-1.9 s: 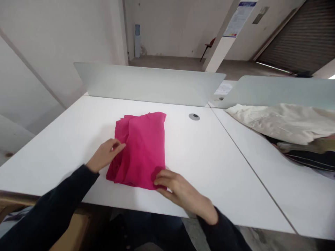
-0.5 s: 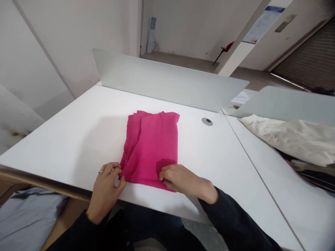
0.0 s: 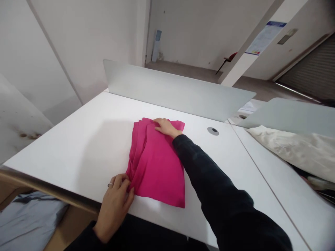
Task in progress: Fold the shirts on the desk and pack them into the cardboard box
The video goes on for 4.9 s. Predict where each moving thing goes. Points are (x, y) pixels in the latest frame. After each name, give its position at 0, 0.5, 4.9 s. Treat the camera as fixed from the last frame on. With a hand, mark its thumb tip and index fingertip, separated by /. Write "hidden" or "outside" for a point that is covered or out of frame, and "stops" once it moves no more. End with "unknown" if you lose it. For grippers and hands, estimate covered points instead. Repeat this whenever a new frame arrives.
right hand: (156, 128)/(153, 124) (150, 125)/(148, 122) (258, 188)/(251, 185)

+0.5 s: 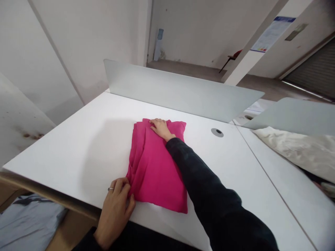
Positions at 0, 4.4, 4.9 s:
cream zip-up jacket: (303, 151) (303, 151) (324, 142)
right hand: (151, 126)/(149, 123) (267, 195)/(259, 191) outside

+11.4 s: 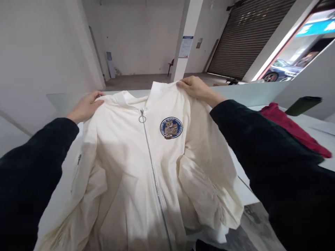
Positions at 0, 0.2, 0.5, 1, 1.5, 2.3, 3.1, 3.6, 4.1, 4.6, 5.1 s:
cream zip-up jacket: (147, 171) (148, 180) (147, 184) (145, 174) (145, 176) (142, 167) (140, 181) (134, 180) (136, 186) (136, 185) (128, 190)
right hand: (176, 83)/(181, 91) (171, 93)/(173, 99) (164, 108)/(164, 111) (164, 96)/(162, 99) (159, 114)/(158, 114) (156, 111)/(157, 112) (217, 157)/(209, 144) (250, 134)/(237, 129) (266, 209)/(243, 194) (265, 224)/(235, 210) (262, 219)/(242, 214)

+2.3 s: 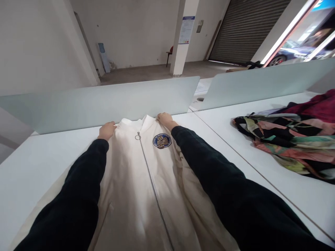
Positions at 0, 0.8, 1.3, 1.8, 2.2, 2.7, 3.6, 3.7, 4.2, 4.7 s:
cream zip-up jacket: (147, 183) (147, 211) (140, 198) (143, 216) (143, 217) (134, 217) (137, 221) (137, 221) (139, 198) (140, 192)
right hand: (158, 119)/(159, 118) (233, 188)/(221, 166) (269, 154)/(251, 145) outside/(266, 239) outside outside (251, 207)/(233, 196) (247, 198)/(230, 190) (182, 123)/(184, 127) (175, 123)/(176, 124)

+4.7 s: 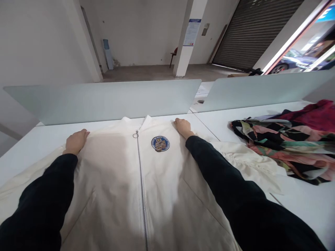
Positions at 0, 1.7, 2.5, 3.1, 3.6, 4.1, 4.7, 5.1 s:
cream zip-up jacket: (139, 185) (138, 203) (136, 190) (137, 185) (138, 184) (139, 186) (143, 200) (142, 203)
left hand: (89, 132)/(85, 134) (190, 163)/(188, 154) (134, 151)/(132, 146) (123, 148)/(123, 144) (123, 145)/(120, 136) (127, 147)/(121, 139) (56, 188)/(63, 179) outside
right hand: (175, 122)/(176, 123) (219, 108)/(213, 107) (201, 158)/(203, 162) (203, 154)/(204, 159) (185, 127)/(182, 127) (209, 173)/(208, 170) (210, 177)/(205, 168) (212, 176)/(206, 170)

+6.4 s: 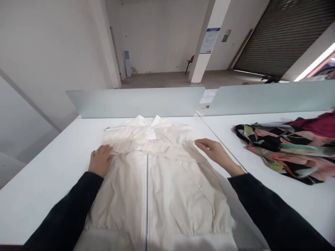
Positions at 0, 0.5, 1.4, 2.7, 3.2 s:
left hand: (110, 155)/(112, 147) (102, 159)/(105, 152) (103, 162)/(108, 163) (105, 162)/(109, 160) (107, 162)/(110, 158)
right hand: (196, 144)/(193, 144) (146, 130)/(146, 127) (144, 131)/(146, 132) (165, 138)/(161, 131) (193, 202)/(185, 193)

